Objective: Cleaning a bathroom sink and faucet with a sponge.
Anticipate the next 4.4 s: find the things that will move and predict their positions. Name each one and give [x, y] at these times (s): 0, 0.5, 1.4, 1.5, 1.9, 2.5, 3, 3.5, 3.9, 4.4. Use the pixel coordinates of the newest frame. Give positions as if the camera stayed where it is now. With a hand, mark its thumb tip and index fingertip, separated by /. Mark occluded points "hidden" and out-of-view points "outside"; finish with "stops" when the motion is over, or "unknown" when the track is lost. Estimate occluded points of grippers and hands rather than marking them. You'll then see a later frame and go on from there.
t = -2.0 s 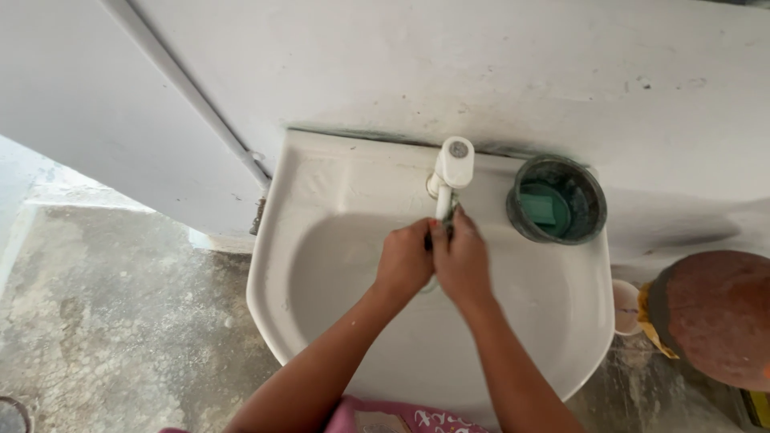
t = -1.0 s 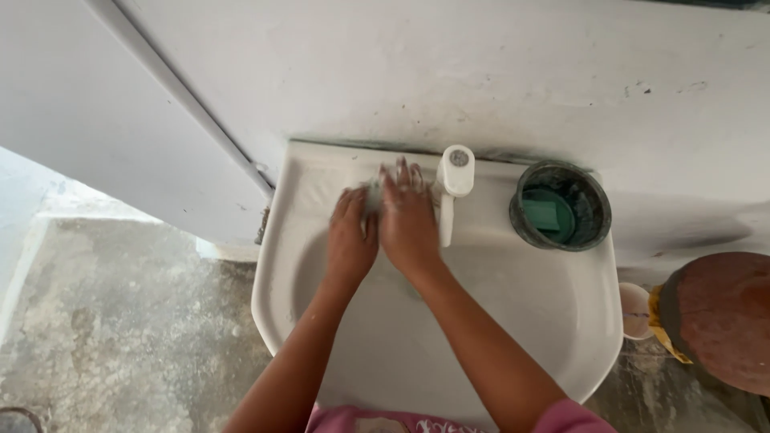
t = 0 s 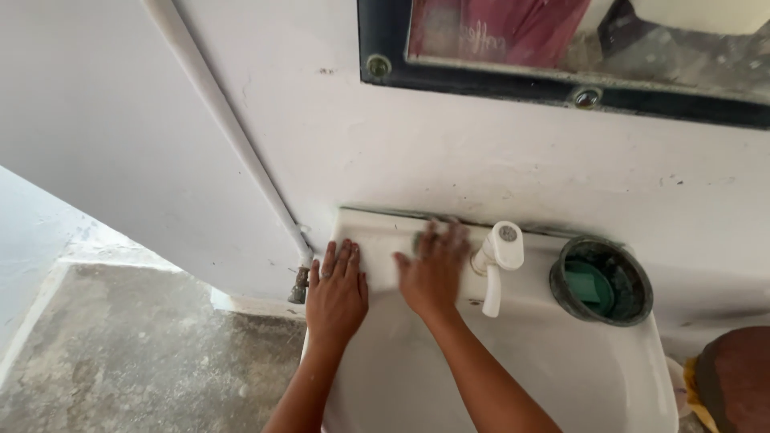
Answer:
green scouring sponge: [436, 236] [449, 245] [418, 256] [431, 251] [423, 256] [410, 232] [379, 225] [382, 231] [383, 231] [340, 299]
left hand: [359, 274]/[351, 246] [333, 290]/[342, 255] [326, 283]/[334, 242] [326, 283]/[334, 242] [326, 280]/[333, 239] [334, 272]/[337, 238] [336, 266]/[334, 231] [349, 271]/[332, 233] [336, 268]/[330, 234] [325, 280]/[326, 250]
right hand: [400, 252]/[432, 219] [403, 256]/[440, 228] [398, 269]/[413, 242] [415, 251]/[438, 228] [399, 260]/[419, 238] [373, 243]/[405, 213] [354, 241]/[373, 207] [362, 246]/[392, 215] [344, 255]/[362, 218] [298, 352]/[318, 291]

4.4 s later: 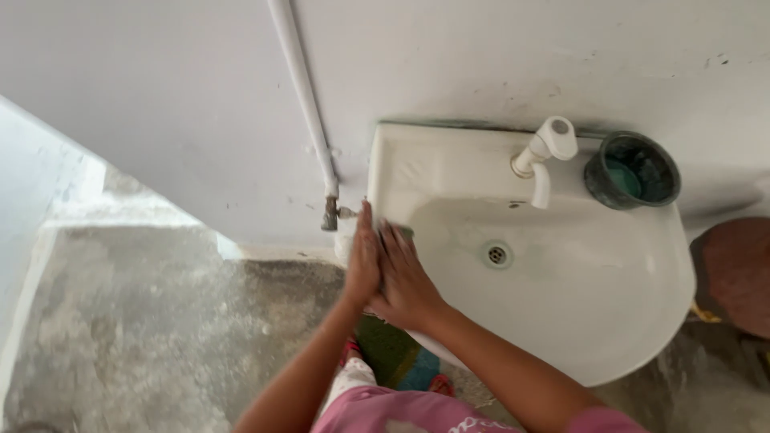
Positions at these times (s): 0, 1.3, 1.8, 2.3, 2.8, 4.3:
green scouring sponge: [397, 237] [479, 363] hidden hidden hidden hidden
left hand: [374, 223]/[366, 194] [422, 334]/[408, 289] [421, 338]/[406, 297] [453, 357]/[433, 320] [500, 376]/[473, 341] [468, 341]/[450, 316]
right hand: [364, 293]/[374, 231] [473, 378]/[464, 361] [470, 377]/[472, 374] [511, 382]/[505, 375] [582, 379]/[567, 368] [592, 362]/[589, 358]

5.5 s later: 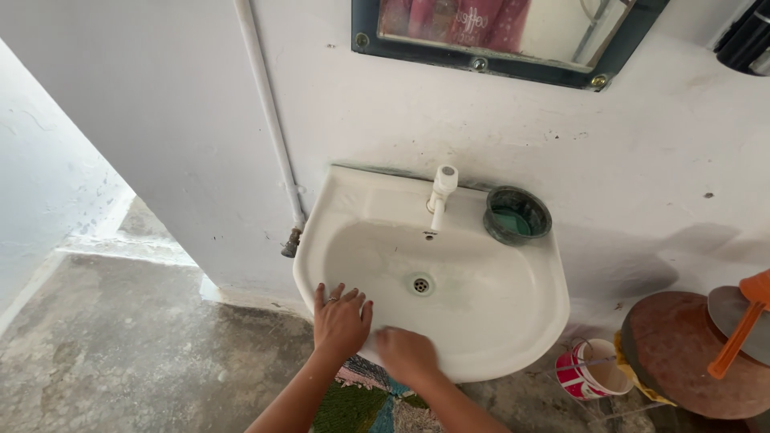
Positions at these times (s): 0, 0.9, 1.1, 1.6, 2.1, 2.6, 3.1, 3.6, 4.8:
green scouring sponge: hidden [379, 307] [377, 274] [372, 204] [400, 221] [460, 247] [368, 249] [511, 291] [495, 300]
left hand: [368, 301]/[364, 298] [353, 278]/[357, 266] [353, 261]/[351, 242] [366, 233]/[348, 207] [372, 233]/[378, 202] [412, 239]/[435, 210] [358, 245]/[361, 211] [418, 310]/[407, 275] [418, 307]/[408, 280]
right hand: [379, 335]/[385, 348] [367, 311]/[373, 308] [342, 292]/[349, 271] [360, 222]/[360, 200] [400, 242]/[385, 220] [445, 248]/[476, 237] [360, 259]/[380, 247] [501, 305]/[506, 306] [486, 317]/[483, 306]

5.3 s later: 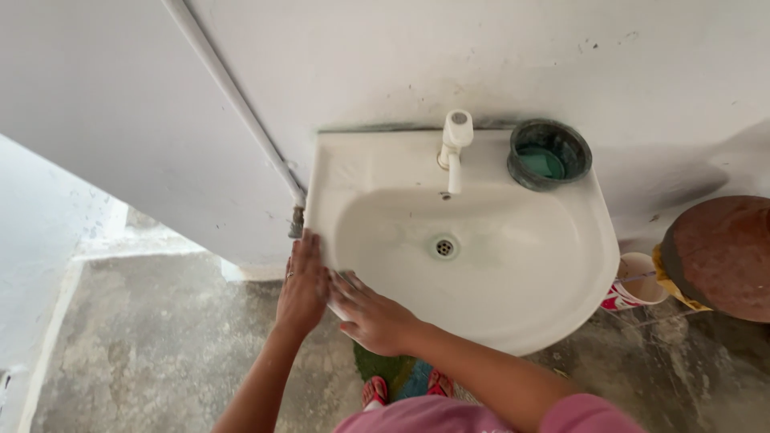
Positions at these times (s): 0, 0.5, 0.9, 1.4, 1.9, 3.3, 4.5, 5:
green scouring sponge: [345, 283] [406, 320] [548, 277] [346, 262] [390, 163] [468, 173] hidden hidden
left hand: [321, 267]/[315, 235] [352, 315]/[358, 285] [343, 278]/[331, 235] [331, 243]/[315, 212] [369, 205]/[353, 175] [439, 227]/[436, 177] [417, 182]/[420, 173] [407, 194]/[413, 182]
right hand: [343, 327]/[328, 291] [423, 350]/[388, 314] [542, 299]/[535, 282] [343, 306]/[327, 278] [377, 199]/[366, 157] [468, 201]/[451, 161] [441, 151]/[442, 121] [421, 143]/[442, 121]

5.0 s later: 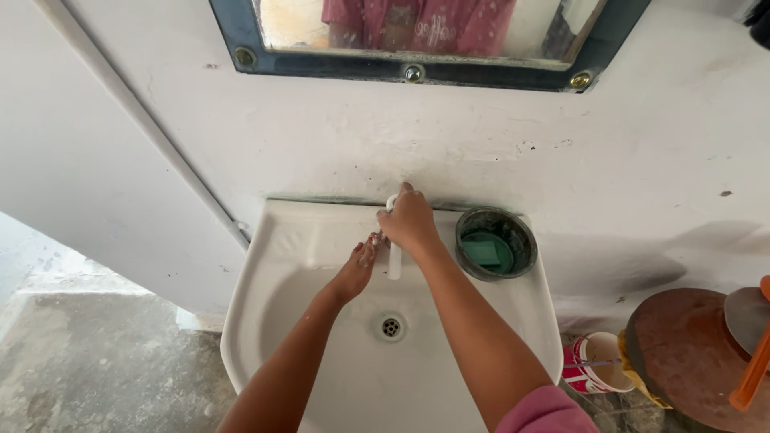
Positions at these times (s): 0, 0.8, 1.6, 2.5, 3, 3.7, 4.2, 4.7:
green scouring sponge: hidden [385, 273] [401, 248] [395, 256] [414, 284] [395, 301] [398, 295] [395, 285]
white faucet handle: [395, 204] [395, 204] [395, 204] [395, 204] [389, 203] [376, 201] [400, 197] [417, 191]
left hand: [373, 252]/[382, 238] [362, 250]/[385, 246] [369, 251]/[386, 240] [387, 231]/[392, 218] [395, 222]/[400, 192] [419, 218]/[397, 195] [423, 216]/[410, 189] [438, 195]/[426, 187]
right hand: [382, 211]/[406, 188] [388, 255]/[380, 266] [384, 243]/[387, 239] [416, 231]/[396, 249] [424, 257]/[417, 276] [411, 280]/[398, 281] [411, 272]/[396, 274] [400, 261]/[393, 269]

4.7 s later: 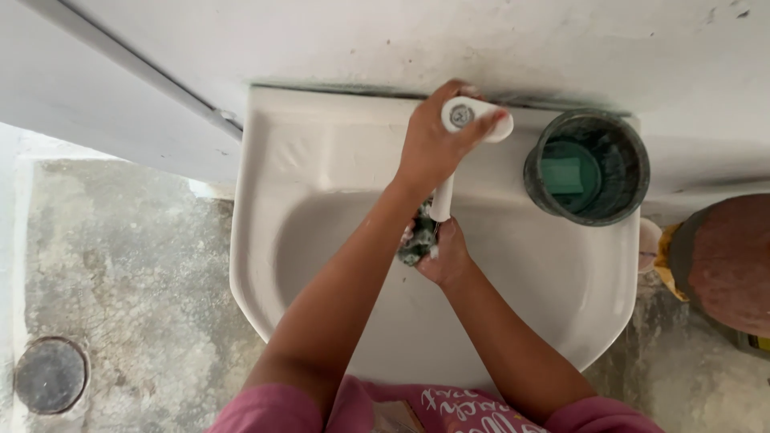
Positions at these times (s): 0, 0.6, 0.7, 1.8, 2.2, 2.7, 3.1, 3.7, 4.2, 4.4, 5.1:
green scouring sponge: [420, 236] [426, 232] [426, 233] [430, 226] [437, 231] [427, 219] [419, 220] [426, 227] [441, 227] [439, 226] [425, 251]
white faucet handle: [476, 119] [464, 131] stops
left hand: [498, 118]/[479, 102] [400, 157]/[403, 143] [386, 191]/[394, 193] [423, 208]/[435, 207] [430, 235]/[434, 225] [415, 200]/[418, 200] [413, 193]/[428, 213] [419, 201]/[430, 222] [421, 212]/[426, 215] [408, 212]/[418, 214] [432, 229]/[435, 231]
right hand: [427, 202]/[417, 215] [432, 204]/[425, 214] [431, 200]/[418, 214] [434, 223]/[420, 200] [444, 208]/[446, 197] [432, 217]/[433, 205] [431, 200]/[429, 195] [430, 205]/[434, 215] [451, 219]/[451, 222] [451, 216]/[454, 214] [446, 229]/[443, 223]

